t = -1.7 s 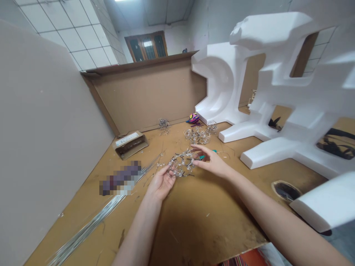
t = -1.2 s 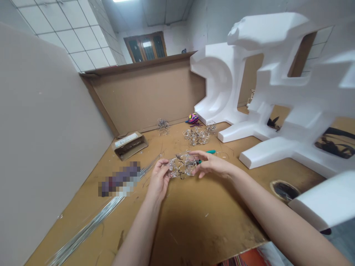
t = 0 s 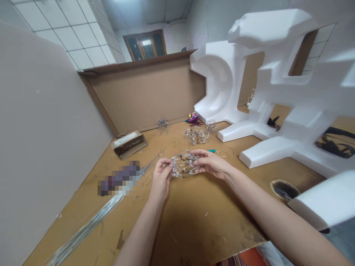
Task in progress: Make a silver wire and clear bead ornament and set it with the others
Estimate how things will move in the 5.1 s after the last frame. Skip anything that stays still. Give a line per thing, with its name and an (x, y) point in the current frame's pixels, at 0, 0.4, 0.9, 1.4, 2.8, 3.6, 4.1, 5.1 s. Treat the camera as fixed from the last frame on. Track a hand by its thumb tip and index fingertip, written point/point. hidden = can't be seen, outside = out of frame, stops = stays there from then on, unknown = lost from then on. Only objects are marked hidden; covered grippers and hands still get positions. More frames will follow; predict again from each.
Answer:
silver wire and clear bead ornament: (184, 165) (186, 164) (188, 170) (188, 163) (195, 164) (202, 160) (195, 169) (195, 169)
left hand: (174, 164)/(170, 163) (176, 164)/(171, 164) (186, 168)/(183, 167) (177, 165)/(173, 164) (187, 171)/(190, 161) (183, 168)/(182, 158) (193, 175)/(189, 160) (201, 179)/(201, 175)
right hand: (195, 164)/(191, 153) (200, 163)/(194, 151) (186, 172)/(191, 165) (201, 161)/(202, 156) (190, 171)/(192, 163) (201, 147)/(192, 149) (192, 157)/(186, 161) (193, 157)/(185, 159)

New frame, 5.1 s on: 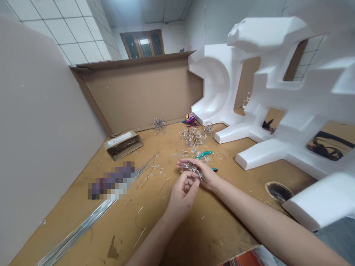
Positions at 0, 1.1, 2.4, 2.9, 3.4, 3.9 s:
silver wire and clear bead ornament: (192, 171) (193, 161) (191, 166) (190, 167) (180, 164) (182, 163)
left hand: (199, 181)/(198, 177) (188, 171)/(187, 167) (198, 186)/(187, 159) (186, 172)/(190, 174) (168, 165)/(173, 164) (170, 165)/(174, 165)
right hand: (190, 159)/(182, 161) (195, 158)/(192, 152) (196, 168)/(196, 169) (191, 176)/(191, 161) (192, 158)/(194, 147) (197, 166)/(187, 152)

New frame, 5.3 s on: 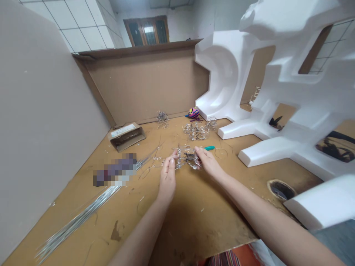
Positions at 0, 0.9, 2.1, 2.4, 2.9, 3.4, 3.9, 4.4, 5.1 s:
left hand: (173, 160)/(180, 158) (174, 159)/(179, 159) (176, 161)/(184, 160) (168, 158)/(174, 151) (180, 164)/(177, 151) (176, 160)/(177, 155) (184, 163)/(187, 160) (175, 159)/(177, 158) (166, 156)/(169, 160)
right hand: (195, 147)/(198, 158) (197, 145)/(197, 157) (196, 147)/(192, 157) (201, 147)/(192, 161) (186, 164)/(187, 175) (201, 147)/(197, 159) (195, 154)/(194, 165) (197, 149)/(200, 159) (201, 145)/(202, 152)

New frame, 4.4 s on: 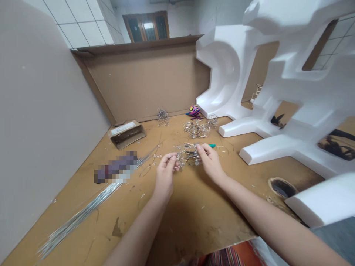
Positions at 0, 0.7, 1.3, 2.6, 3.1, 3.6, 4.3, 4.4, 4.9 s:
silver wire and clear bead ornament: (187, 157) (187, 154) (186, 160) (193, 164) (187, 168) (186, 169) (194, 167) (197, 163) (194, 165)
left hand: (176, 156)/(177, 155) (167, 153)/(169, 158) (175, 158)/(178, 162) (194, 170)/(179, 147) (202, 182)/(182, 149) (192, 171)/(186, 152) (177, 157)/(171, 145) (189, 163)/(181, 150) (199, 172)/(188, 154)
right hand: (198, 147)/(201, 156) (202, 142)/(203, 150) (189, 175)/(189, 144) (186, 163)/(183, 160) (184, 178)/(181, 173) (188, 178)/(189, 176) (187, 160)/(186, 162) (189, 155)/(188, 156) (189, 154)/(189, 155)

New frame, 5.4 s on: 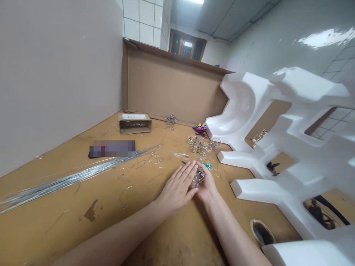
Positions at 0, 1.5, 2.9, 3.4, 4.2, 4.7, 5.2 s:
silver wire and clear bead ornament: (197, 177) (194, 177) (188, 188) (183, 196) (182, 198) (175, 178) (187, 139)
left hand: (196, 188)/(200, 167) (186, 175)/(192, 164) (186, 176)/(188, 163) (187, 181)/(192, 165) (182, 165)/(182, 178) (159, 151)/(164, 166) (171, 122)/(174, 133)
right hand: (196, 162)/(195, 166) (194, 165)/(191, 165) (181, 185)/(179, 187) (177, 204)/(172, 207) (178, 205)/(172, 210) (193, 164)/(179, 168) (203, 133)/(201, 131)

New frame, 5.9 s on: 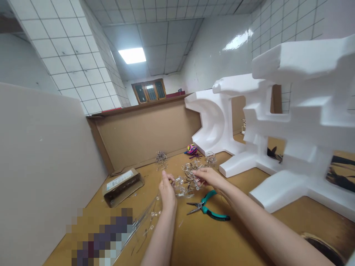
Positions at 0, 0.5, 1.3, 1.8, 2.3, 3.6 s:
silver wire and clear bead ornament: (185, 183) (194, 171) stops
left hand: (166, 172)/(173, 181) (182, 173)/(176, 165) (181, 176)/(180, 168) (178, 175)/(175, 168) (180, 173)/(176, 169) (184, 171)/(181, 165)
right hand: (191, 171)/(196, 178) (199, 162)/(199, 165) (201, 161)/(199, 164) (202, 164)/(201, 157) (203, 169)/(201, 162) (205, 173)/(196, 162)

